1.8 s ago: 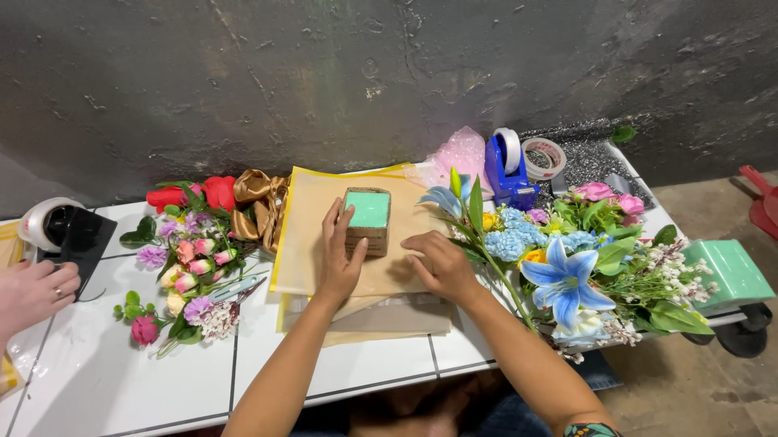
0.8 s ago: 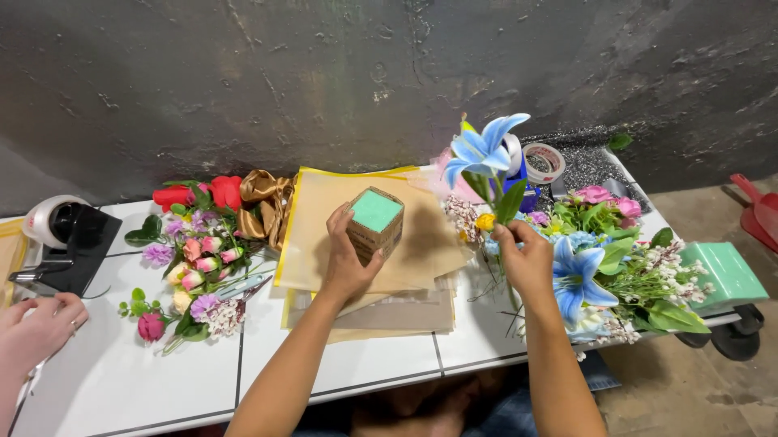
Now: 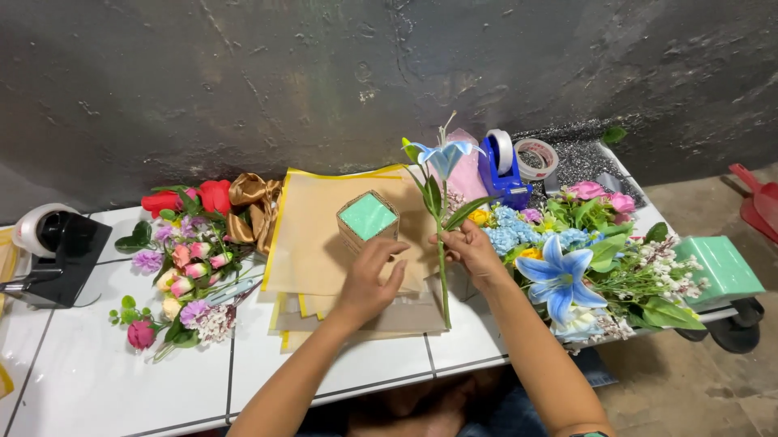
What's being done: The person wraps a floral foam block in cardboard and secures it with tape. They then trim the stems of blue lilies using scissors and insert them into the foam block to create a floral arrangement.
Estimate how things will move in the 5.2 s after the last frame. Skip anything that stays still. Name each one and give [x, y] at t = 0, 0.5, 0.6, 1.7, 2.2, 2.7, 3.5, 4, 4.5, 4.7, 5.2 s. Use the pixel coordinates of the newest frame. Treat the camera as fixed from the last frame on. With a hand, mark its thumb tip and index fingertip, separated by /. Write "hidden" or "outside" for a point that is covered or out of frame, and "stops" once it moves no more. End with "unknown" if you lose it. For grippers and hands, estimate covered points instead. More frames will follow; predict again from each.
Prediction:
blue lily stem with bud and leaves: [439, 206] [437, 212] [440, 209] [455, 219] [446, 224] [438, 225] [417, 233] [435, 227] [429, 227] [423, 229] [420, 231]
left hand: [404, 262]/[410, 246] [431, 231]/[433, 226] [429, 232]/[434, 225] [439, 246]/[441, 235] [430, 233]/[436, 236] [429, 229]/[432, 237] [412, 226]/[419, 230] [423, 229]/[428, 224] [417, 232]/[421, 260] [412, 233]/[425, 254] [411, 227]/[430, 248]
right hand: [441, 235]/[442, 225] [431, 244]/[431, 239] [432, 244]/[432, 239] [459, 227]/[457, 225] [454, 238]/[451, 229] [437, 239]/[440, 235] [418, 259]/[426, 259] [444, 232]/[451, 228] [449, 232]/[444, 231] [433, 247]/[438, 244] [419, 256]/[416, 256]

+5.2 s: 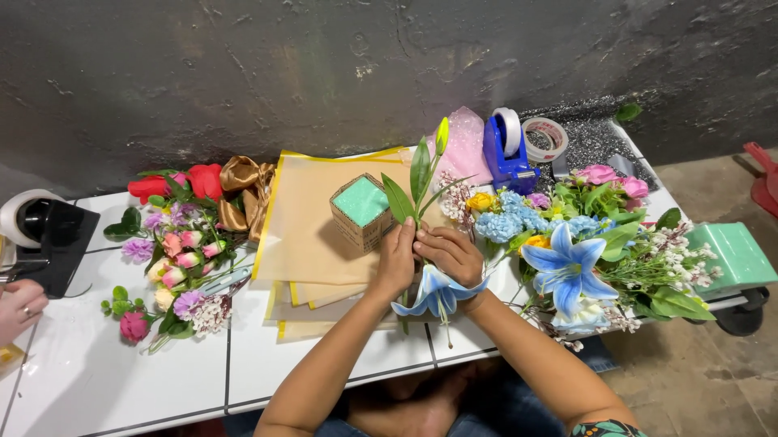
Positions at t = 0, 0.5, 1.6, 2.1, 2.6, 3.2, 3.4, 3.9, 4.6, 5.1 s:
blue lily stem with bud and leaves: [417, 218] [432, 214] [425, 216] [439, 214] [434, 209] [432, 204] [438, 205] [415, 199] [424, 203] [423, 206]
light blue utility knife: [226, 279] [226, 279] [226, 279] [226, 279] [226, 279] [213, 268] [290, 223] [450, 224] [428, 232] [425, 231]
left hand: [409, 214]/[428, 235] [422, 219]/[425, 255] [409, 236]/[416, 222] [425, 236]/[430, 222] [415, 236]/[430, 220] [409, 232]/[425, 213] [412, 227]/[424, 212] [393, 226]/[410, 206] [401, 230]/[405, 220] [417, 217]/[413, 218]
right hand: [417, 246]/[412, 245] [454, 214]/[453, 209] [454, 285]/[448, 271] [439, 278]/[437, 266] [245, 291]/[247, 288] [233, 271]/[231, 260] [295, 237]/[290, 218] [451, 230]/[443, 229] [435, 231]/[437, 245] [426, 232]/[425, 244]

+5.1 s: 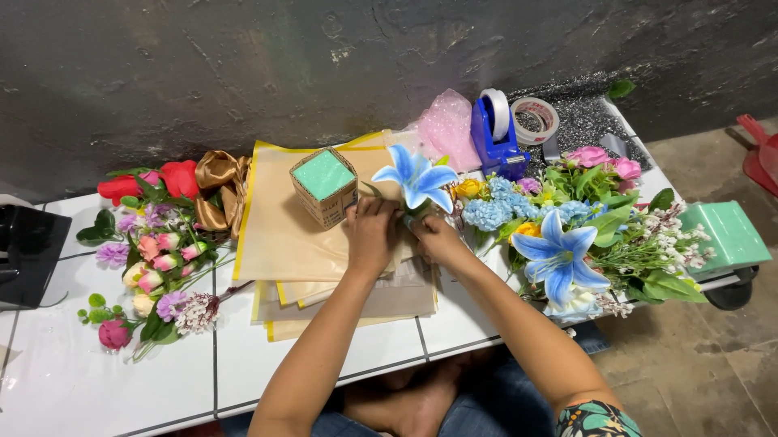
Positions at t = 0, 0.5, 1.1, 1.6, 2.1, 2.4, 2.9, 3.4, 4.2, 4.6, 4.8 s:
blue lily stem with bud and leaves: [408, 199] [408, 196] [406, 197] [403, 197] [406, 198] [400, 198] [401, 195] [403, 197] [392, 195] [398, 197] [391, 168]
light blue utility knife: [412, 225] [410, 228] [408, 227] [406, 225] [403, 224] [403, 226] [405, 228] [404, 228] [443, 211] [440, 214] [437, 226]
left hand: [403, 211]/[399, 212] [396, 211]/[396, 213] [393, 211]/[394, 214] [388, 206]/[387, 208] [395, 210]/[393, 210] [390, 207]/[387, 211] [388, 203]/[387, 206] [395, 208]/[392, 214] [383, 203]/[385, 202] [397, 231]/[386, 231] [388, 202]/[395, 199]
right hand: [413, 225]/[413, 238] [415, 232]/[411, 243] [412, 231]/[405, 242] [408, 228]/[405, 246] [405, 232]/[406, 233] [407, 229]/[401, 244] [407, 234]/[405, 251] [404, 237]/[405, 237] [438, 210]/[437, 215] [430, 218]/[435, 215] [412, 220]/[414, 229]

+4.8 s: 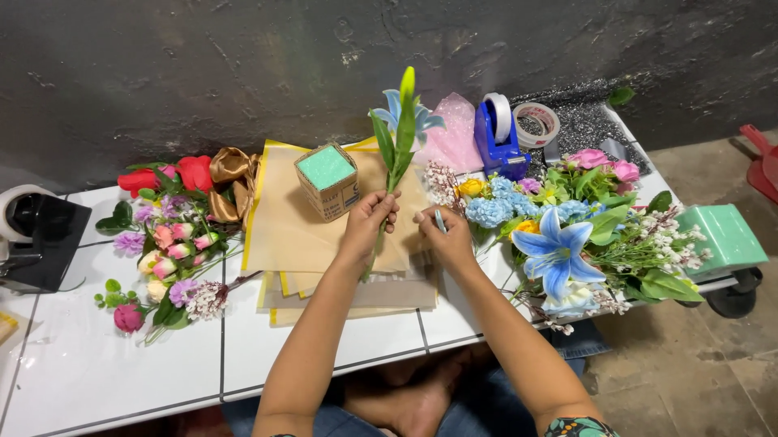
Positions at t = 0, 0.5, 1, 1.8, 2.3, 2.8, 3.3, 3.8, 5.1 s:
blue lily stem with bud and leaves: [396, 164] [368, 161] [376, 169] [364, 172] [340, 184] [348, 204] [343, 227] [341, 235] [325, 246]
light blue utility knife: [439, 220] [415, 243] [419, 235] [470, 216] [480, 210] [477, 207] [474, 206] [466, 208] [412, 194]
left hand: [392, 196]/[399, 194] [370, 183]/[384, 176] [381, 190]/[389, 185] [386, 193]/[382, 186] [385, 192]/[375, 177] [403, 205]/[415, 224] [369, 221]/[393, 209] [408, 229]/[409, 211] [380, 219]/[377, 214]
right hand: [415, 214]/[417, 223] [384, 265]/[387, 260] [398, 247]/[401, 254] [449, 202]/[438, 202] [470, 193]/[447, 192] [458, 193]/[445, 193] [455, 194]/[442, 195] [445, 197]/[434, 194] [405, 205]/[402, 184]

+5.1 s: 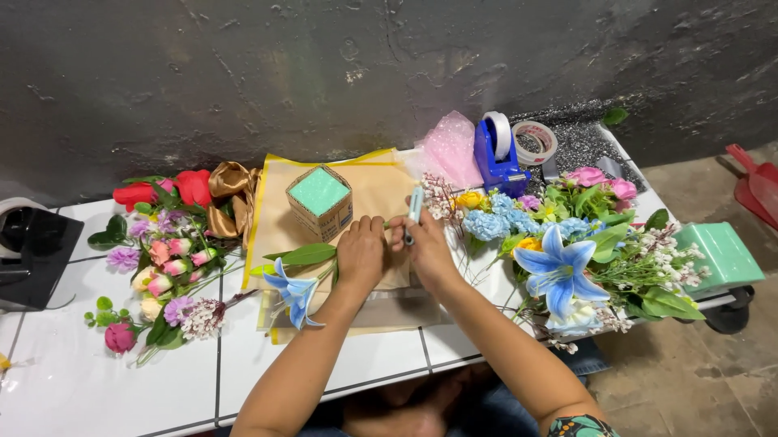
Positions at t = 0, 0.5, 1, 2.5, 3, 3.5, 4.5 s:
blue lily stem with bud and leaves: [326, 261] [330, 257] [324, 265] [342, 173] [336, 181] [332, 191] [312, 249]
light blue utility knife: [415, 210] [448, 189] [420, 210] [405, 233] [403, 235] [422, 228] [415, 210]
left hand: [382, 234]/[378, 229] [406, 248]/[414, 233] [375, 243]/[379, 224] [370, 210]/[354, 189] [375, 208]/[352, 195] [386, 217]/[390, 206] [370, 225]/[363, 225]
right hand: [408, 220]/[405, 200] [446, 189]/[436, 180] [419, 218]/[416, 203] [395, 240]/[393, 243] [390, 244]/[390, 246] [409, 234]/[411, 240] [418, 216]/[417, 196]

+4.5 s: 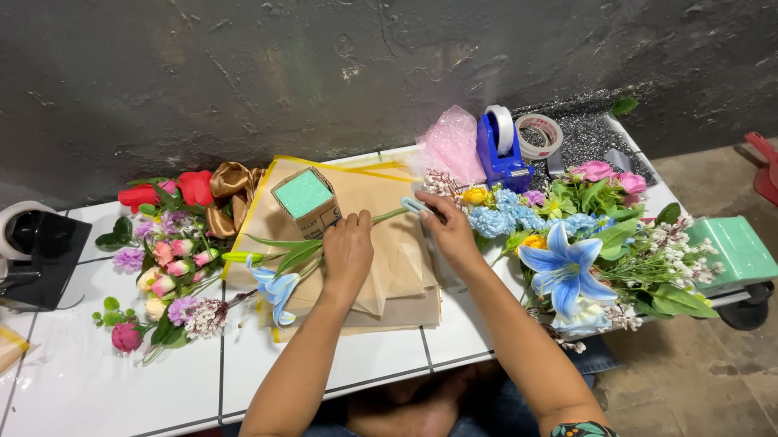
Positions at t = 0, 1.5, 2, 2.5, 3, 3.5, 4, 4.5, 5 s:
blue lily stem with bud and leaves: [314, 248] [316, 276] [322, 279] [327, 283] [331, 282] [316, 274] [300, 266] [322, 278] [316, 281]
light blue utility knife: [417, 208] [405, 218] [395, 223] [401, 215] [402, 213] [399, 213] [395, 216] [405, 212] [395, 219]
left hand: [372, 223]/[365, 223] [374, 227]/[369, 236] [379, 227]/[374, 235] [388, 230]/[382, 238] [392, 233]/[385, 239] [377, 227]/[374, 236] [368, 225]/[364, 236] [383, 225]/[389, 231] [370, 219]/[378, 226]
right hand: [420, 213]/[419, 192] [404, 220]/[406, 219] [396, 226]/[407, 230] [403, 218]/[411, 225] [406, 216]/[411, 224] [403, 215]/[410, 221] [398, 220]/[404, 220] [408, 212]/[407, 220] [397, 225]/[400, 224]

